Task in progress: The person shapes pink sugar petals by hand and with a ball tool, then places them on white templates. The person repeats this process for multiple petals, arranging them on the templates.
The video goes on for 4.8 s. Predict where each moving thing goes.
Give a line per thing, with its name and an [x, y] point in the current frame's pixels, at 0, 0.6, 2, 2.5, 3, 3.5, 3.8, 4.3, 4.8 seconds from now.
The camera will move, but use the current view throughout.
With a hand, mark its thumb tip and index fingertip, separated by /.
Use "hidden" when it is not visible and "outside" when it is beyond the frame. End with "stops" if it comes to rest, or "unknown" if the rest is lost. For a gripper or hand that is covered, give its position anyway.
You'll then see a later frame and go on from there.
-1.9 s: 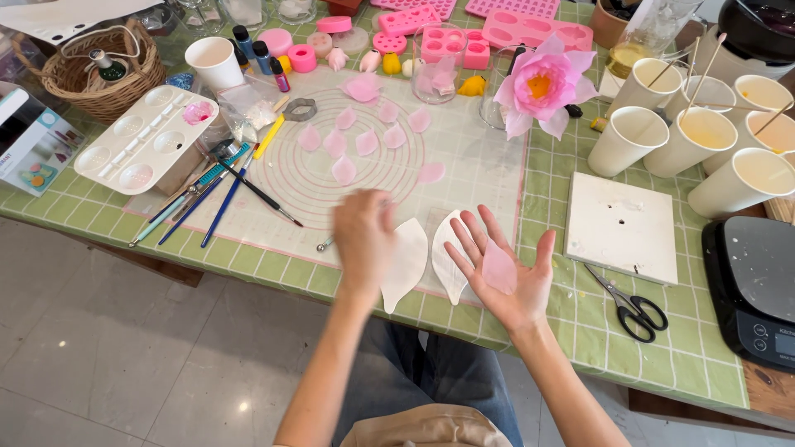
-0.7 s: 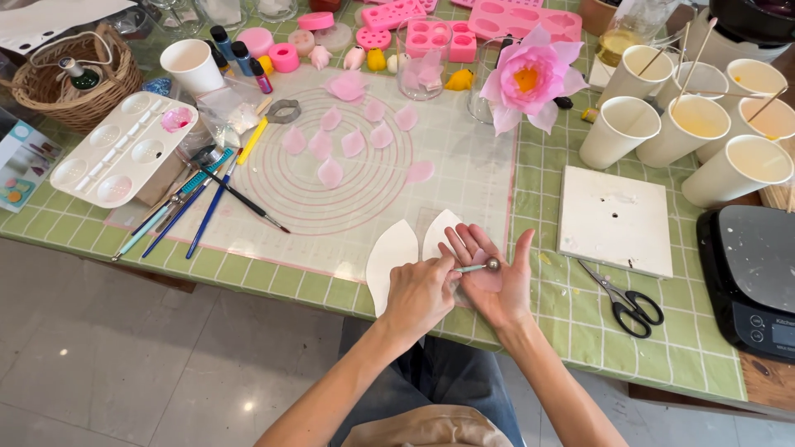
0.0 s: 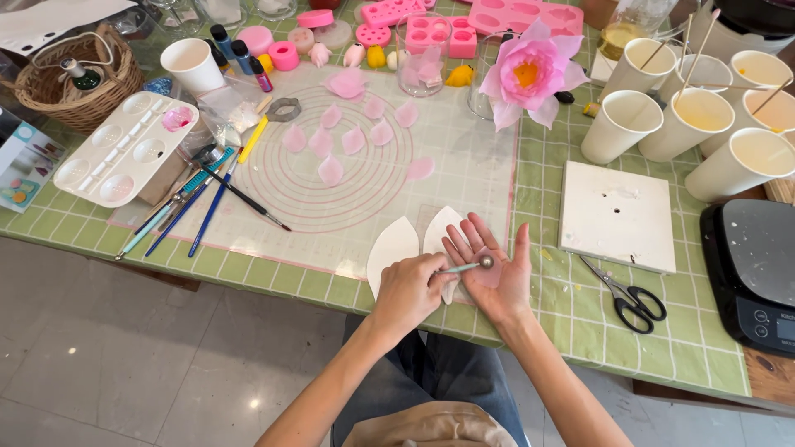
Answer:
teal metal ball tool: [452, 269] [458, 261] [441, 273] [437, 260] [449, 268] [464, 287] [460, 278] [463, 274] [473, 274]
left hand: [455, 275]/[441, 275] [455, 263]/[442, 278] [449, 278]/[434, 277] [437, 261]/[425, 272] [450, 268]/[433, 276] [455, 296]/[455, 295] [456, 283]/[452, 288] [459, 277]/[462, 290] [472, 277]/[469, 277]

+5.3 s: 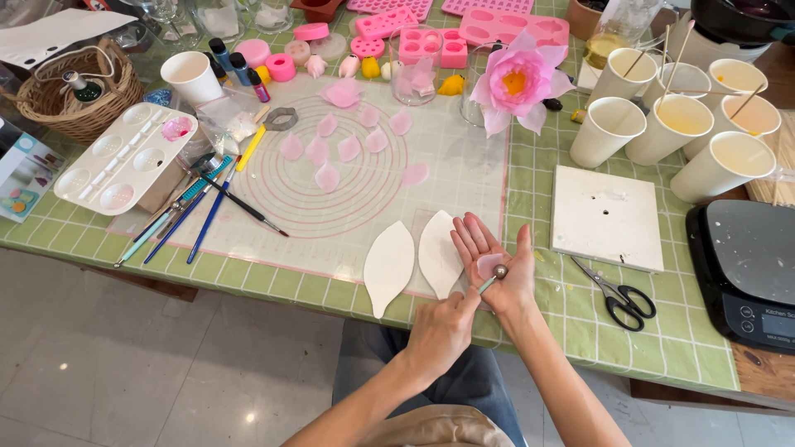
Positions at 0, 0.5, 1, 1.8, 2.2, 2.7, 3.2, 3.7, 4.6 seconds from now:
teal metal ball tool: [479, 289] [470, 282] [460, 289] [448, 260] [457, 278] [457, 268] [453, 277] [453, 274] [457, 272]
left hand: [468, 310]/[475, 292] [469, 286]/[465, 285] [466, 295]/[461, 288] [473, 264]/[472, 270] [461, 285]/[451, 277] [448, 277]/[450, 270] [457, 281]/[442, 280] [449, 273]/[445, 278] [458, 274]/[444, 280]
right hand: [530, 227]/[471, 215] [513, 222]/[471, 216] [494, 235]/[470, 229] [536, 239]/[477, 216] [531, 233]/[469, 226] [522, 233]/[463, 233] [525, 233]/[466, 226] [530, 236]/[464, 231] [528, 236]/[459, 237]

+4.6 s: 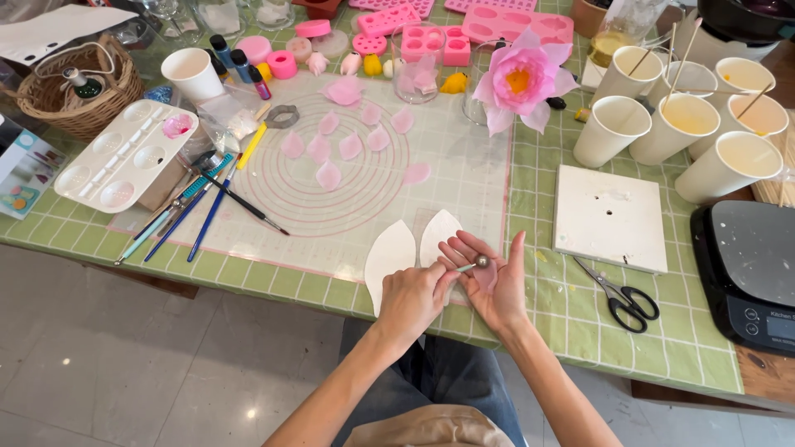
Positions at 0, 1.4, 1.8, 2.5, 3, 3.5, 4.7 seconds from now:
teal metal ball tool: [456, 271] [468, 279] [468, 289] [461, 268] [377, 241] [332, 249] [332, 249]
pink sugar petal: [484, 273] [487, 271] [485, 276] [473, 254] [480, 260] [445, 258] [450, 256]
left hand: [456, 273]/[442, 279] [467, 282]/[461, 284] [467, 294]/[465, 290] [458, 274]/[455, 268] [386, 242]/[383, 243] [428, 256]/[414, 246] [438, 251]/[441, 243]
right hand: [526, 234]/[458, 236] [545, 238]/[459, 232] [545, 236]/[458, 231] [477, 273]/[462, 227] [487, 280]/[466, 217] [453, 275]/[438, 210] [453, 259]/[440, 262]

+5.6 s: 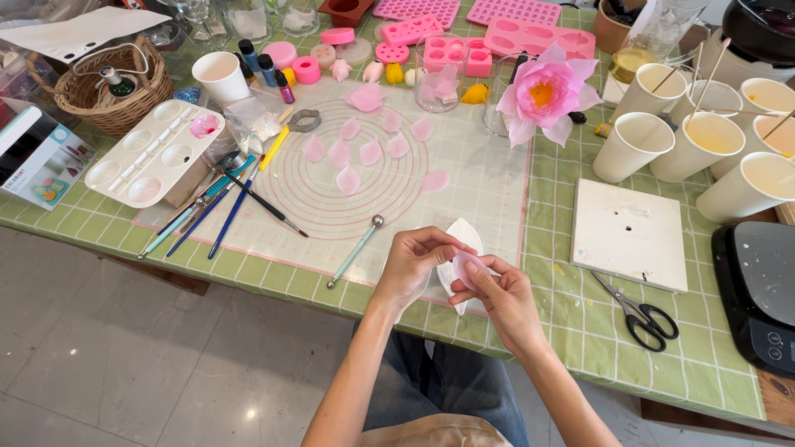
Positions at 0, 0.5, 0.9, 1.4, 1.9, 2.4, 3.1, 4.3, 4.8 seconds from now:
pink sugar petal: [466, 267] [467, 266] [480, 253] [476, 255] [476, 258] [474, 252] [463, 175] [449, 147] [449, 147]
left hand: [458, 251]/[464, 246] [458, 256]/[465, 245] [459, 248]/[465, 228] [466, 254]/[462, 253] [472, 260]/[471, 251] [466, 246]/[466, 244] [418, 212]/[415, 202] [441, 172]/[447, 168] [438, 168]/[445, 164]
right hand: [475, 265]/[461, 268] [477, 264]/[462, 268] [491, 252]/[479, 245] [485, 259]/[478, 253] [488, 259]/[484, 247] [487, 254]/[484, 247] [475, 175]/[473, 174] [496, 242]/[488, 230] [498, 240]/[488, 231]

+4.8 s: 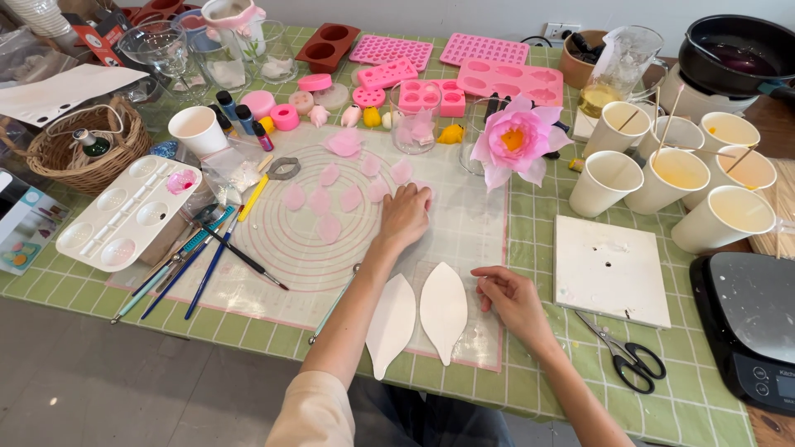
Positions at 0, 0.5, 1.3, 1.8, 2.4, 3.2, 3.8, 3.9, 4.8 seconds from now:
pink sugar petal: [419, 223] [422, 223] [438, 279] [452, 326] [450, 326] [450, 326] [450, 326] [450, 326] hidden
white leaf-shaped veiner template: [391, 323] [391, 323] [391, 323] [391, 323] [398, 321] [399, 330] [436, 290] [438, 292] [447, 305]
left hand: [419, 210]/[425, 205] [419, 215]/[422, 209] [443, 328]/[454, 313] [448, 354]/[455, 338] [407, 339]/[408, 328] [384, 325]/[380, 296] [422, 287]/[409, 272] [425, 286]/[412, 272] [438, 299]/[425, 287]
right hand: [482, 283]/[471, 273] [484, 281]/[474, 274] [478, 306]/[472, 295] [474, 337]/[467, 317] [466, 356]/[464, 345] [557, 334]/[559, 319] [548, 323]/[539, 300] [536, 325]/[523, 305] [558, 307]/[554, 334]

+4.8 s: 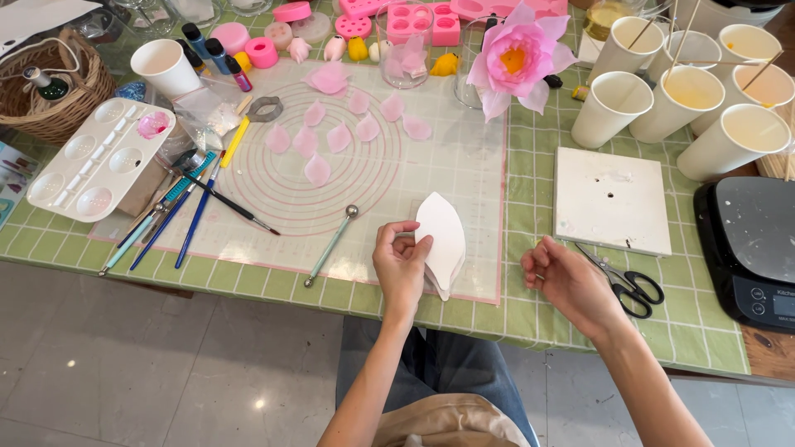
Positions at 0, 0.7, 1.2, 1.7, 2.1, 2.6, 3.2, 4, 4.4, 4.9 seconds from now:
white leaf-shaped veiner template: [456, 268] hidden hidden hidden hidden hidden hidden [444, 247] [452, 240] [445, 269]
left hand: [430, 238]/[417, 226] [426, 240]/[416, 229] [424, 238]/[418, 230] [419, 239]/[415, 229] [421, 241]/[414, 231] [423, 243]/[407, 225] [425, 245]/[413, 228] [436, 287]/[438, 277] [446, 284]/[442, 273] [436, 279]/[436, 268]
right hand: [551, 239]/[547, 266] [528, 238]/[536, 255] [488, 277]/[533, 264] [542, 271]/[533, 261] [564, 255]/[545, 262] [479, 244]/[470, 233] [478, 251]/[470, 240] [472, 282]/[458, 271] [459, 286]/[462, 268] [459, 279]/[458, 268]

